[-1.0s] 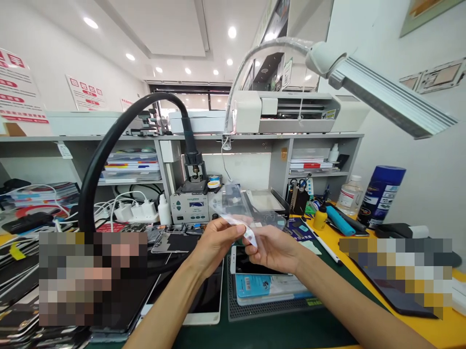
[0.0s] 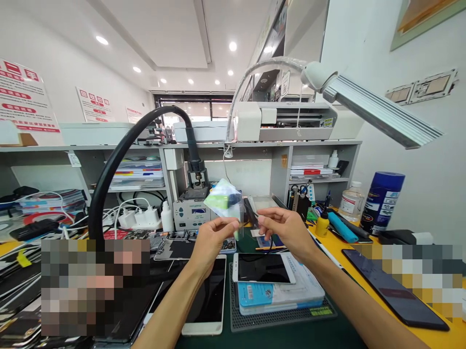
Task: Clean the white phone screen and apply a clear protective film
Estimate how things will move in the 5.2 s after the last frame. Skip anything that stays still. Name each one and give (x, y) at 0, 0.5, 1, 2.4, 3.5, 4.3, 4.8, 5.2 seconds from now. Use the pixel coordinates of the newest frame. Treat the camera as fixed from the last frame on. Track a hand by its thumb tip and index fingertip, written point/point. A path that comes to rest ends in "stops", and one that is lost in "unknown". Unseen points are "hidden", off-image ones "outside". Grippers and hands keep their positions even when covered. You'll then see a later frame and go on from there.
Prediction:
clear screen protector film: (255, 219) (258, 212) (258, 208) (262, 208) (260, 243) (261, 249) (261, 253) (261, 258)
clear plastic film sleeve: (224, 202) (225, 202) (213, 207) (202, 236) (187, 246) stops
left hand: (240, 223)/(239, 224) (210, 207)/(221, 212) (193, 208)/(200, 210) (185, 223)/(184, 229) (241, 235)/(238, 239) (241, 250)/(237, 250) (243, 252)/(237, 252) (242, 254)/(239, 255)
right hand: (257, 219)/(256, 215) (266, 212)/(261, 209) (266, 211)/(264, 207) (282, 204)/(279, 201) (280, 236)/(274, 233) (282, 241)/(284, 246) (284, 255)/(286, 254) (284, 254)/(286, 253)

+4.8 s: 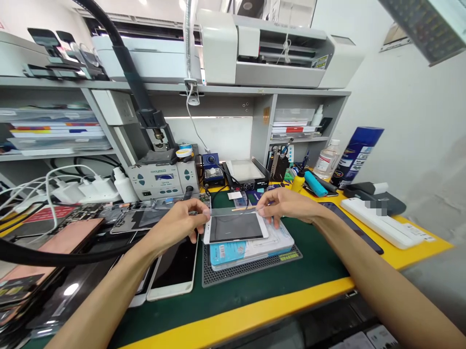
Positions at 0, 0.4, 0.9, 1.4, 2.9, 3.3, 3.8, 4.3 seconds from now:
clear screen protector film: (234, 215) (234, 220) (232, 219) (250, 189) (233, 210) (234, 220) (235, 225) (235, 225)
left hand: (214, 216)/(208, 217) (213, 218)/(210, 219) (208, 226)/(207, 224) (179, 181)/(185, 189) (211, 217)/(208, 222) (211, 224)/(209, 226) stops
right hand: (258, 214)/(261, 213) (258, 214)/(260, 212) (256, 211)/(255, 210) (268, 190)/(262, 181) (256, 202)/(255, 200) (254, 212)/(254, 210) stops

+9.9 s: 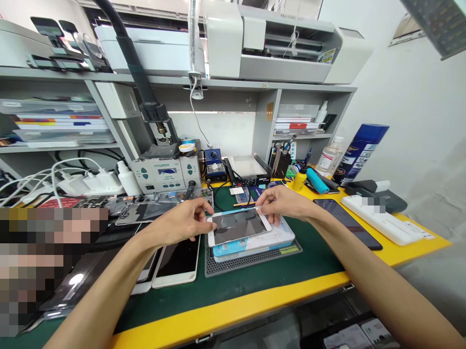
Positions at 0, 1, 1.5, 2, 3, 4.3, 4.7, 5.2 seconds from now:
left hand: (218, 227)/(213, 217) (218, 229)/(212, 217) (219, 227)/(212, 218) (219, 226)/(213, 218) (210, 214)/(209, 212) (213, 198)/(216, 201) (210, 192)/(218, 195) (205, 187)/(220, 188)

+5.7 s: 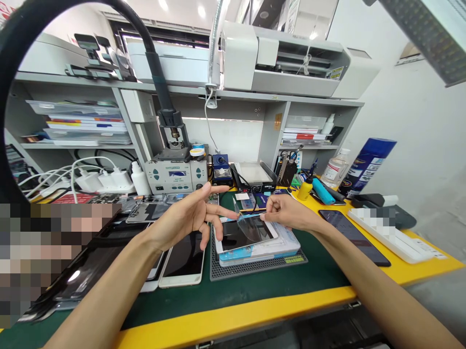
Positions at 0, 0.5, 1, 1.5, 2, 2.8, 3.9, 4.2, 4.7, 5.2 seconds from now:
clear screen protector film: (246, 232) (247, 232) (246, 232) (246, 232) (246, 232) (245, 232) (243, 232) (246, 231) (257, 229) (253, 231)
left hand: (212, 183)/(230, 187) (213, 182)/(236, 189) (219, 186)/(228, 199) (213, 185)/(223, 200) (215, 193)/(218, 201) (213, 193)/(209, 216) (214, 192)/(212, 216) (228, 205)/(236, 205) (261, 225)/(266, 200) (254, 225)/(259, 199)
right hand: (261, 217)/(271, 215) (261, 218)/(271, 215) (263, 220)/(272, 216) (266, 227)/(275, 222) (271, 234)/(278, 227) (274, 241)/(282, 232) (262, 232)/(273, 224) (261, 213)/(273, 210) stops

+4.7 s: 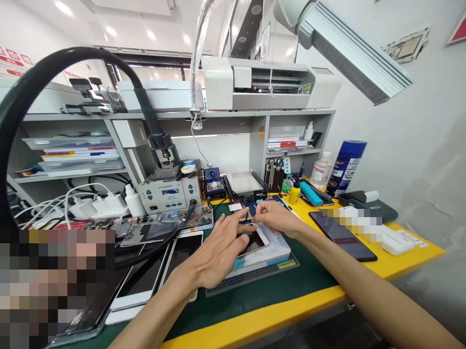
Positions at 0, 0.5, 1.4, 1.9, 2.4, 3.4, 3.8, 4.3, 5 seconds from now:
left hand: (247, 235)/(252, 210) (242, 235)/(246, 209) (222, 228)/(234, 221) (213, 225)/(228, 239) (204, 223)/(218, 249) (198, 220)/(211, 247) (197, 219)/(208, 244) (197, 220)/(208, 240) (200, 222)/(210, 236)
right hand: (253, 220)/(261, 217) (254, 221)/(261, 217) (256, 221)/(262, 217) (255, 221)/(262, 216) (256, 221)/(262, 216) (256, 221)/(263, 217) (249, 207)/(262, 216) (249, 212)/(262, 229) (237, 234)/(245, 247)

